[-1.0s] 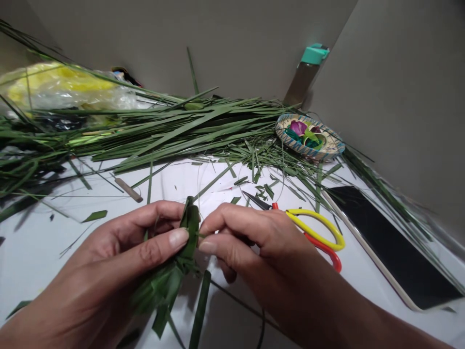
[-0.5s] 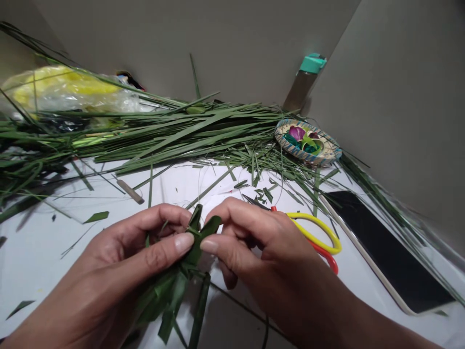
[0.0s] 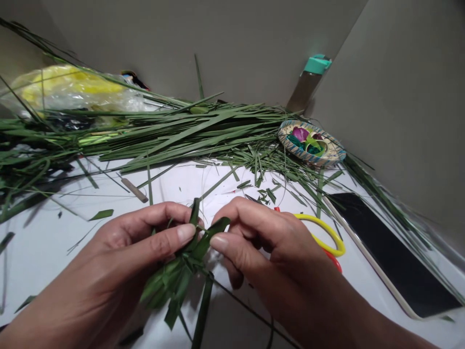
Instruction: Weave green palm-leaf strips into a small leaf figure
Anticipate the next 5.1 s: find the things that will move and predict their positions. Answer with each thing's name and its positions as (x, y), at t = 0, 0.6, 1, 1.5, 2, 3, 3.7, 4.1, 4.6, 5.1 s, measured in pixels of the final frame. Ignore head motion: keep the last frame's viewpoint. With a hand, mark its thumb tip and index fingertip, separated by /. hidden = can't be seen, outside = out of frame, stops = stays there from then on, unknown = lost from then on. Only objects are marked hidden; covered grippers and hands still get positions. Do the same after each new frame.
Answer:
woven green palm-leaf figure: (187, 260) (188, 266) (186, 267) (182, 265) (181, 274) (183, 279) (186, 278) (193, 273) (189, 269) (193, 272)
left hand: (191, 240)/(175, 217) (193, 228)/(186, 230) (200, 236)/(185, 245) (191, 205)/(189, 193) (188, 225)/(180, 208) (164, 201)/(173, 191) unknown
right hand: (221, 239)/(229, 263) (213, 235)/(227, 266) (214, 236)/(228, 263) (214, 240)/(224, 268) (214, 252)/(234, 278) (227, 265)/(258, 292) (218, 270)/(209, 293) (223, 253)/(236, 276) (218, 238)/(238, 265) (216, 237)/(216, 257)

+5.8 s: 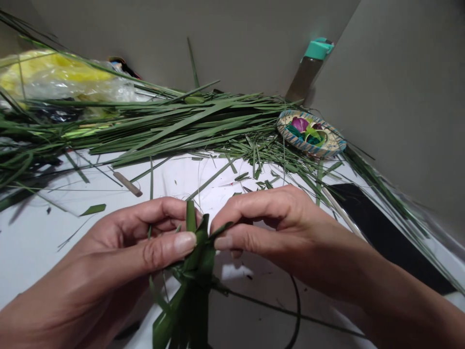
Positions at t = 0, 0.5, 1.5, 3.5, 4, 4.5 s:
woven green palm-leaf figure: (193, 276) (194, 274) (200, 274) (198, 266) (200, 266) (198, 260)
left hand: (181, 213)/(183, 196) (191, 204)/(186, 188) (161, 238)/(151, 213) unknown
right hand: (210, 240)/(211, 253) (199, 253)/(219, 258) (222, 249)/(246, 268) (221, 259)/(235, 266) (224, 259)/(232, 268) (221, 245)/(224, 254)

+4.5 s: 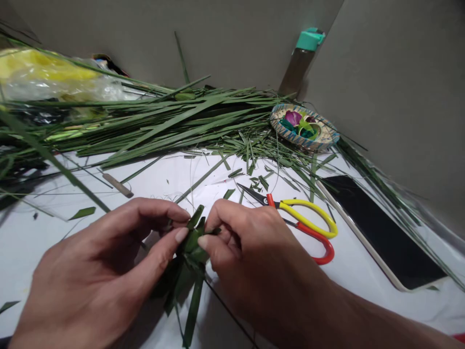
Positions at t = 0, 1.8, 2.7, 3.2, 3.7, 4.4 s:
right hand: (211, 244)/(213, 252) (196, 248)/(195, 224) (204, 252)/(198, 232) (203, 246)/(201, 223) (206, 237)/(203, 221) (198, 231)/(230, 243)

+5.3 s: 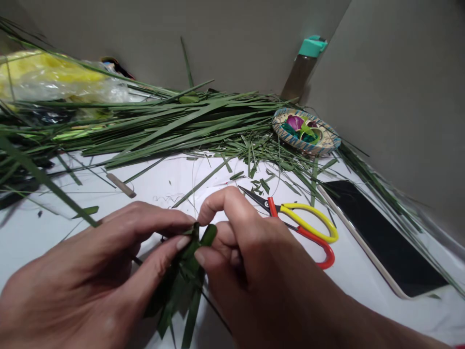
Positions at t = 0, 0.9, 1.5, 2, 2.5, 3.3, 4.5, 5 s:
woven green palm-leaf figure: (183, 271) (186, 273) (182, 276) (187, 275) (184, 274) (182, 274) (183, 282) (188, 286)
left hand: (188, 234)/(182, 225) (173, 217)/(170, 195) (184, 200)/(177, 183) (189, 225)/(172, 209) (183, 222)/(168, 208) (181, 202)/(176, 191) (173, 202)/(171, 175) (178, 243)/(160, 226)
right hand: (215, 264)/(203, 241) (202, 246)/(207, 256) (193, 246)/(197, 250) (194, 245)/(201, 255) (197, 246)/(197, 255) (196, 246)/(199, 262) (191, 253)/(194, 266) (197, 252)/(189, 267)

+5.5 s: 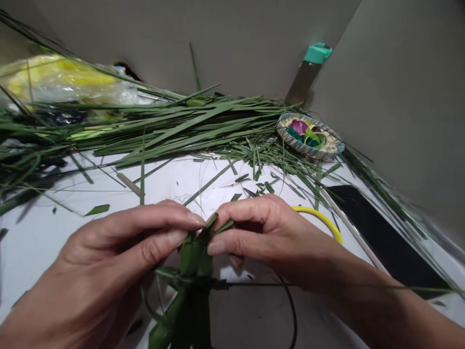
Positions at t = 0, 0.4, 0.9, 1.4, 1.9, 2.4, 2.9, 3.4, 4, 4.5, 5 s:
woven green palm-leaf figure: (190, 281) (188, 281) (197, 277) (205, 278) (205, 283) (180, 247) (159, 225) (200, 185) (193, 187) (176, 194) (144, 188)
left hand: (181, 194)/(182, 166) (190, 224)/(181, 211) (192, 232)/(186, 192) (187, 214)/(188, 166) (204, 192)/(197, 157) (186, 182)/(174, 153) (178, 185)/(142, 130) (114, 142)/(128, 131) (182, 203)/(191, 165) (177, 190)/(185, 161) (151, 174)/(155, 155)
right hand: (197, 259)/(215, 264) (190, 260)/(216, 261) (200, 254)/(212, 246) (211, 246)/(215, 256) (203, 265)/(214, 244) (194, 249)/(213, 225) (199, 252)/(216, 253) (208, 200)/(222, 216) (173, 219)/(211, 233) (169, 249)/(186, 236) (207, 132)/(207, 150)

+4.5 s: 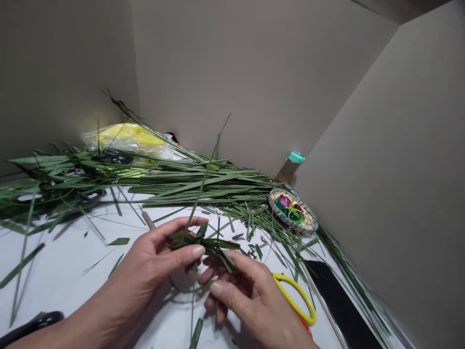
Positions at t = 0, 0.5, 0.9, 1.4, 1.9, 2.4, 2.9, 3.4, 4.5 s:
woven green palm-leaf figure: (203, 243) (193, 236) (180, 236) (185, 248) (190, 286) (202, 281) (196, 272) (204, 281) (211, 288)
left hand: (213, 243)/(209, 219) (203, 231)/(200, 216) (200, 235)/(193, 212) (201, 235)/(201, 224) (218, 263)/(214, 249) (213, 263)/(195, 241) (214, 255)/(198, 238) (229, 247)/(224, 239) (230, 288)/(220, 268)
right hand: (198, 284)/(198, 279) (241, 222)/(234, 223) (191, 239)/(168, 232) (191, 215)/(205, 222) (220, 227)/(229, 230) (236, 268)/(238, 271) (243, 266)/(238, 275) (221, 279)/(223, 291) (229, 265)/(237, 288)

